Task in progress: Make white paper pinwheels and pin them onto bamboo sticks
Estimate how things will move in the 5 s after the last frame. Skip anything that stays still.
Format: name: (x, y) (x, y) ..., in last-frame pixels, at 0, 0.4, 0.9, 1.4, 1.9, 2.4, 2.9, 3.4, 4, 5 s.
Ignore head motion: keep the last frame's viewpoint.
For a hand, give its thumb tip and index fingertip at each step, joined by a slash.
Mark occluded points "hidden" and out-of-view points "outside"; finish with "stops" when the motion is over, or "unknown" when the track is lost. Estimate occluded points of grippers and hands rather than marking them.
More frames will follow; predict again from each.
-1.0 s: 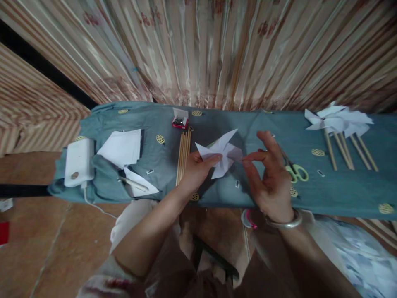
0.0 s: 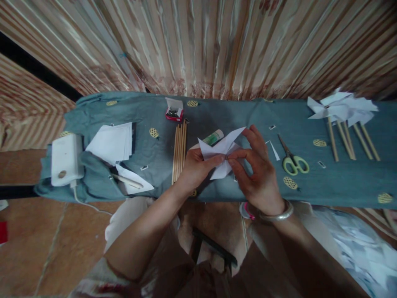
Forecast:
white paper pinwheel: (224, 153) (223, 153) (223, 154) (224, 155) (224, 156) (224, 155) (228, 160) (227, 158) (232, 157) (253, 163)
small metal thumbtack: (226, 157) (225, 157) (225, 158) (225, 158) (228, 158) (226, 156) (229, 162) (228, 160) hidden (254, 162)
left hand: (227, 157)/(223, 154) (227, 157)/(223, 154) (228, 158)/(222, 155) (227, 159)/(223, 156) (231, 161)/(225, 157) (229, 158)/(224, 153) (233, 163)/(226, 163) (232, 160)/(225, 164) (237, 159)/(229, 156) (261, 163)/(247, 162)
right hand: (231, 162)/(228, 161) (231, 162)/(228, 162) (230, 162)/(227, 161) (231, 162)/(227, 162) (230, 160)/(228, 160) (235, 156)/(236, 141) (230, 164)/(230, 160) (228, 162)/(231, 159) (232, 162)/(235, 158) (255, 166)/(252, 163)

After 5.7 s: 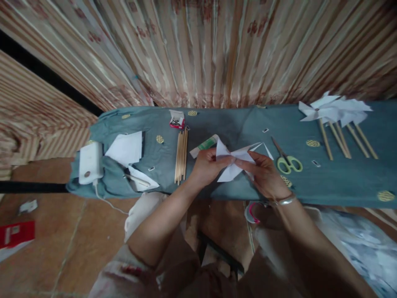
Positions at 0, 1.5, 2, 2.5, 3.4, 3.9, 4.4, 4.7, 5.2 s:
white paper pinwheel: (233, 161) (232, 158) (230, 155) (227, 154) (265, 142) (247, 154) (258, 148) stops
left hand: (241, 159)/(231, 162) (236, 157)/(228, 153) (235, 156)/(227, 149) (232, 155)/(224, 148) (214, 141)/(210, 135) (211, 141)/(208, 135) (192, 139)/(190, 134) (186, 140)/(186, 136) (184, 149)/(189, 144)
right hand: (234, 162)/(234, 157) (234, 161)/(232, 160) (232, 158)/(229, 154) (229, 154)/(227, 154) (267, 143)/(264, 139) (251, 154)/(249, 149) (259, 150)/(260, 145) (257, 151)/(256, 146) (258, 150)/(255, 146)

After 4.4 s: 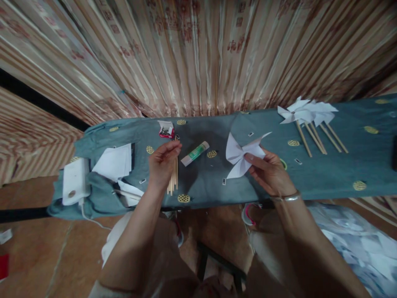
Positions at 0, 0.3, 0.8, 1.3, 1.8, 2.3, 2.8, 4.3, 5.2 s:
white paper pinwheel: (244, 154) (242, 155) (243, 154) (244, 155) (244, 155) (243, 156) (244, 156) (248, 172) (251, 174)
bamboo stick: hidden hidden hidden hidden hidden hidden (172, 162) (233, 164) (232, 173)
left hand: (182, 149)/(180, 144) (176, 151)/(175, 146) (176, 158)/(180, 153) (176, 159)/(179, 155) (176, 159)/(179, 158) (177, 159)/(178, 158) (173, 155)/(174, 157) (229, 173)/(227, 179) (228, 179)/(227, 188)
right hand: (244, 156)/(245, 151) (242, 156)/(242, 152) (244, 155)/(242, 152) (246, 156)/(242, 152) (245, 157)/(242, 152) (244, 157)/(242, 152) (245, 157)/(243, 151) (251, 173)/(249, 170) (256, 173)/(254, 168)

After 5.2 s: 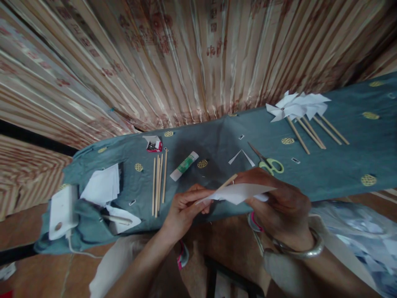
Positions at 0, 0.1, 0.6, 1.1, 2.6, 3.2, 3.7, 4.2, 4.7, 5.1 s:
white paper pinwheel: (234, 193) (236, 195) (240, 194) (241, 196) (216, 185) (208, 197) (206, 199) (203, 203) (205, 204) (208, 202)
bamboo stick: (218, 190) (218, 190) (219, 191) (220, 192) (203, 230) (203, 247) (213, 248) (208, 247) (209, 251) (213, 251)
left hand: (213, 198)/(215, 207) (213, 198)/(218, 200) (212, 199)/(218, 196) (212, 200)/(217, 195) (215, 214)/(216, 204) (213, 233)/(209, 219) (216, 231)/(221, 232) (210, 233)/(213, 245) (212, 233)/(214, 246) (216, 233)/(220, 239)
right hand: (242, 190)/(235, 187) (243, 192)/(235, 188) (246, 193)/(236, 188) (248, 195)/(236, 188) (219, 187)/(217, 181) (209, 199)/(206, 190) (206, 200)/(205, 194) (200, 207)/(205, 204) (203, 206)/(209, 199) (208, 202)/(211, 198)

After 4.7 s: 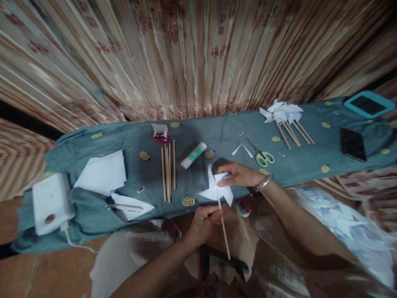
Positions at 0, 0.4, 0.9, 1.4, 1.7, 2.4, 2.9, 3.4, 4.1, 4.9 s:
bamboo stick: (223, 225) (227, 225) (229, 222) (230, 220) stops
left hand: (226, 209)/(225, 222) (230, 209)/(230, 216) (232, 206)/(231, 207) stops

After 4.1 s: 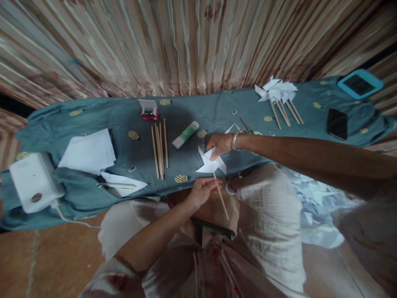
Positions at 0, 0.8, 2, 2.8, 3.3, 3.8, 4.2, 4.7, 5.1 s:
white paper pinwheel: (211, 161) (210, 161) (195, 122) (200, 120) (212, 125) (205, 122) stops
bamboo stick: (220, 192) (220, 192) (208, 156) stops
small metal thumbtack: hidden hidden (195, 122) (200, 120) (212, 125) (205, 122) stops
left hand: (223, 180)/(222, 184) (224, 180)/(223, 184) (210, 144)/(211, 148) (209, 149)/(207, 148) (213, 154)/(211, 152) (212, 151)/(210, 150) stops
right hand: (210, 163)/(213, 159) (210, 163)/(213, 161) (212, 153)/(213, 159) (210, 150)/(210, 159) (224, 125)/(222, 126) (216, 133)/(212, 132) (225, 124)/(224, 127) (217, 132)/(218, 137) (211, 139)/(212, 142)

